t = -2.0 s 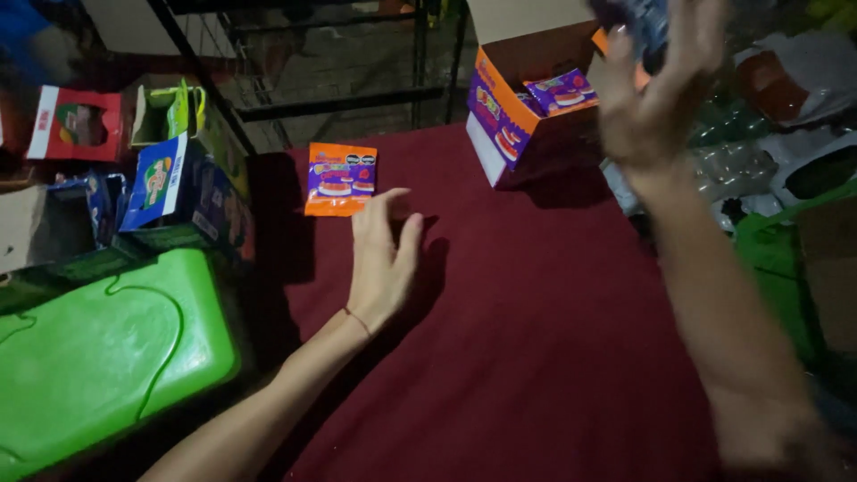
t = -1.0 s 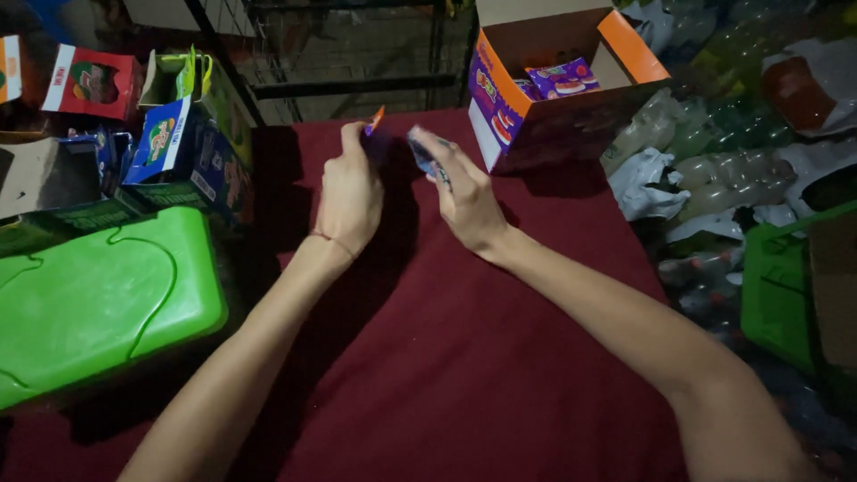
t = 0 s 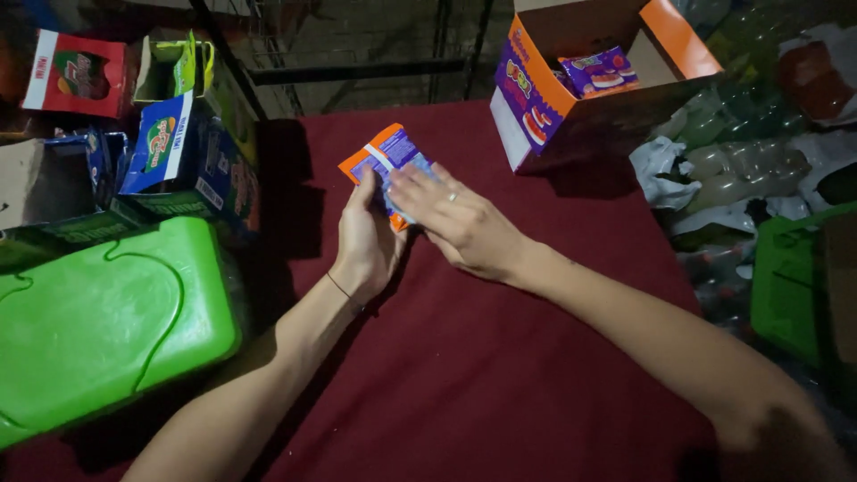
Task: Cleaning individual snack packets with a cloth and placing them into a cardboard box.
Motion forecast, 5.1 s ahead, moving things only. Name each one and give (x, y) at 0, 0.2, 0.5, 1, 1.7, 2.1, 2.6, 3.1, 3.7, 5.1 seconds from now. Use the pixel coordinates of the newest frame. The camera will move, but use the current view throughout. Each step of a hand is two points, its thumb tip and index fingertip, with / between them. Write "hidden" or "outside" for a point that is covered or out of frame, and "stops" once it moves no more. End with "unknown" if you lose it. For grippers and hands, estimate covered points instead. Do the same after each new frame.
orange and purple snack packet: (388, 174) (398, 173) (386, 173) (386, 174) (408, 186) (422, 174) (420, 201) (399, 176) (429, 173) (385, 179)
blue patterned cloth: (412, 183) (400, 202) (413, 192) (419, 174) (425, 182) (405, 208) (420, 170) (424, 185) (483, 160) (408, 200)
left hand: (373, 164)/(394, 157) (363, 170)/(394, 166) (346, 167)/(381, 163) (363, 165)/(391, 154) (382, 155)/(416, 153) (372, 158)/(422, 155) (383, 151)/(435, 157) (375, 173)/(404, 151) (444, 177)/(432, 164) (352, 168)/(375, 165)
right hand: (419, 221)/(387, 194) (416, 250)/(380, 230) (430, 233)/(395, 220) (425, 214)/(390, 189) (399, 250)/(418, 148) (392, 300)/(386, 200) (413, 251)/(419, 144) (433, 217)/(419, 159) (468, 182)/(456, 162) (427, 229)/(398, 219)

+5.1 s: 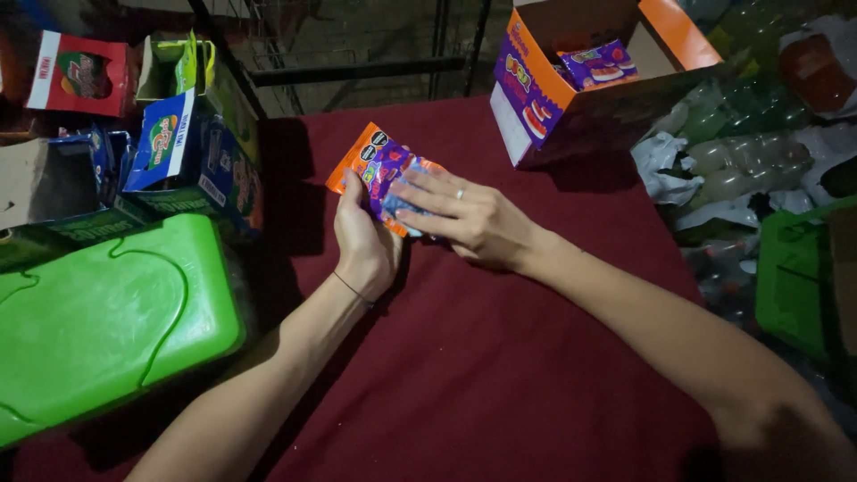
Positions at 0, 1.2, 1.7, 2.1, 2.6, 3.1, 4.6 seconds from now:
orange and purple snack packet: (383, 178) (390, 181) (429, 175) (432, 204) (414, 187) outside (568, 52)
blue patterned cloth: (406, 198) (420, 174) (404, 204) (436, 163) (440, 183) (443, 202) (443, 202)
left hand: (350, 167)/(374, 164) (354, 157)/(396, 154) (344, 153)/(419, 144) (411, 169)/(438, 169) (383, 163)/(398, 161) (363, 164)/(400, 150) (378, 159)/(403, 147)
right hand: (425, 227)/(397, 217) (400, 237)/(400, 159) (395, 281)/(376, 200) (423, 214)/(424, 135) (426, 180)/(424, 156) outside outside

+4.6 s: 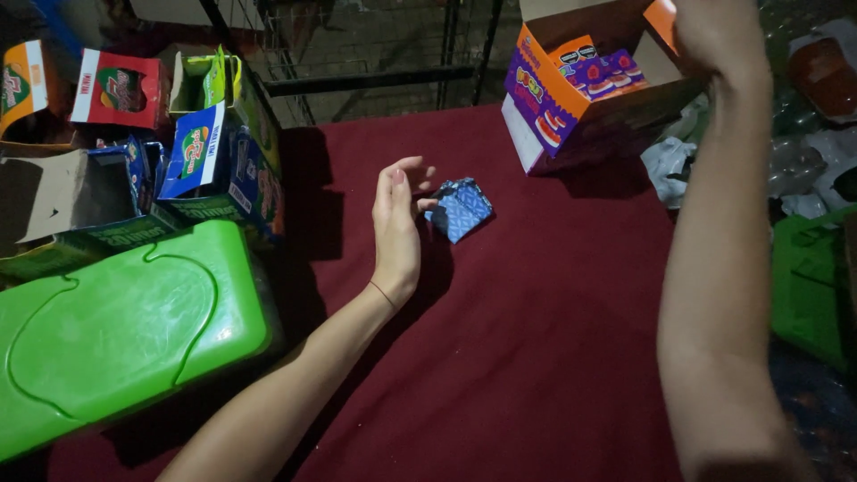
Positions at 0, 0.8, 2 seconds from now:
right hand: outside/(659, 0) outside/(802, 4) (526, 93)/outside

